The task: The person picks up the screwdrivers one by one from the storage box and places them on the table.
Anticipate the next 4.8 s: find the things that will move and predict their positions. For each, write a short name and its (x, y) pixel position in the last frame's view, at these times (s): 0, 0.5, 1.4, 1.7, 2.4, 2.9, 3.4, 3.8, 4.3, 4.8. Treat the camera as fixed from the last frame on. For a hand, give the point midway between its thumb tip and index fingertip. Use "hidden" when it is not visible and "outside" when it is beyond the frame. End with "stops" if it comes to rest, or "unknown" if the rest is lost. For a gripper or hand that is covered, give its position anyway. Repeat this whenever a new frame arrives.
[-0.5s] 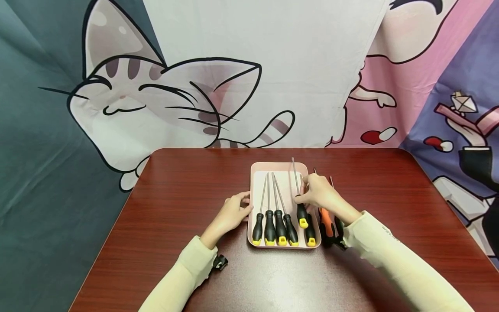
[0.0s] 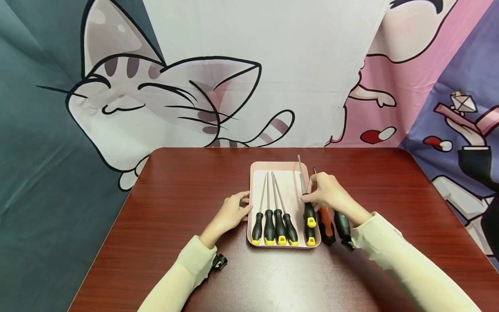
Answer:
black and yellow screwdriver: (307, 201) (318, 199) (337, 196) (340, 195) (352, 196) (358, 197) (363, 200) (364, 201) (365, 204) (366, 207)
right hand: (307, 198) (318, 195) (335, 193) (340, 192) (351, 192) (358, 194) (362, 197) (364, 199) (366, 203) (365, 205)

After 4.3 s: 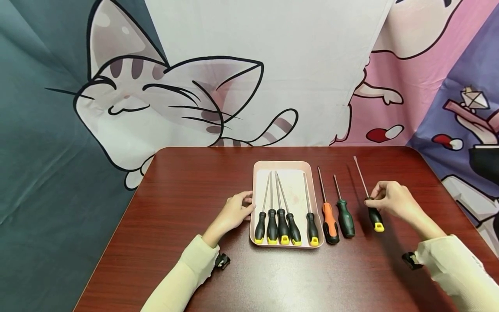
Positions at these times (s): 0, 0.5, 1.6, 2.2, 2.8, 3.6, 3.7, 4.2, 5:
right hand: (371, 203) (370, 205) (369, 209) (367, 210) (367, 211) (369, 210) (369, 210) (366, 201) (350, 194)

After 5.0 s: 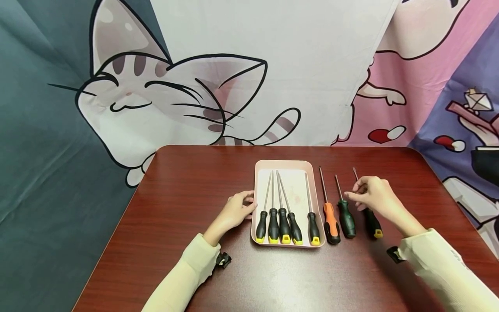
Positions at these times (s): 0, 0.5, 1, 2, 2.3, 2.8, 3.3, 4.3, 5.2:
right hand: (351, 194) (335, 190) (317, 188) (286, 196) (282, 200) (278, 206) (281, 212) stops

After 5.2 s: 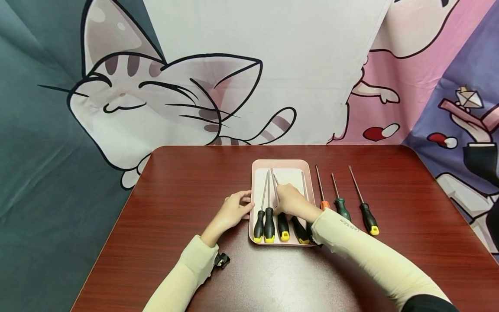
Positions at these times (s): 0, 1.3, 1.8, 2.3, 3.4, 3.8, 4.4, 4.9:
large black and yellow screwdriver: (280, 207) (285, 207) (288, 207) (292, 206) (296, 193) (297, 194) (303, 195) (308, 196)
right hand: (277, 211) (283, 208) (285, 207) (289, 204) (293, 191) (295, 191) (300, 192) (307, 193)

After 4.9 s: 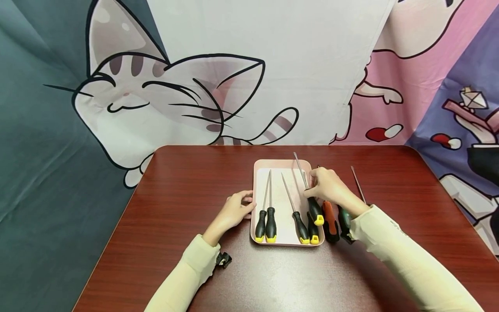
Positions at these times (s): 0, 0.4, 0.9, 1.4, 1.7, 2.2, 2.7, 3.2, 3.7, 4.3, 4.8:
large black and yellow screwdriver: (310, 196) (315, 196) (321, 197) (328, 198) (332, 199) (342, 200) (351, 200) (363, 201) (373, 202) (385, 201) (395, 203)
right hand: (309, 193) (314, 193) (320, 194) (328, 196) (332, 196) (341, 197) (352, 198) (362, 200) (373, 199) (385, 200) (395, 202)

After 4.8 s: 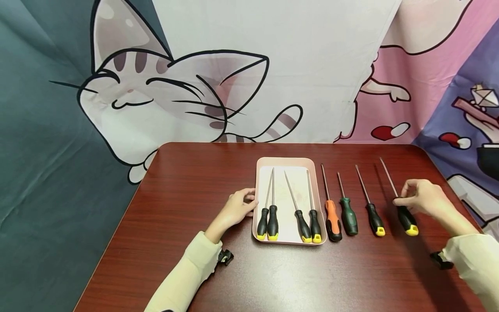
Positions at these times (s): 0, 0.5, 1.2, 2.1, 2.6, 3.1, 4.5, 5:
right hand: (400, 202) (407, 204) (405, 206) (400, 209) (399, 210) (399, 210) (377, 189) (359, 185)

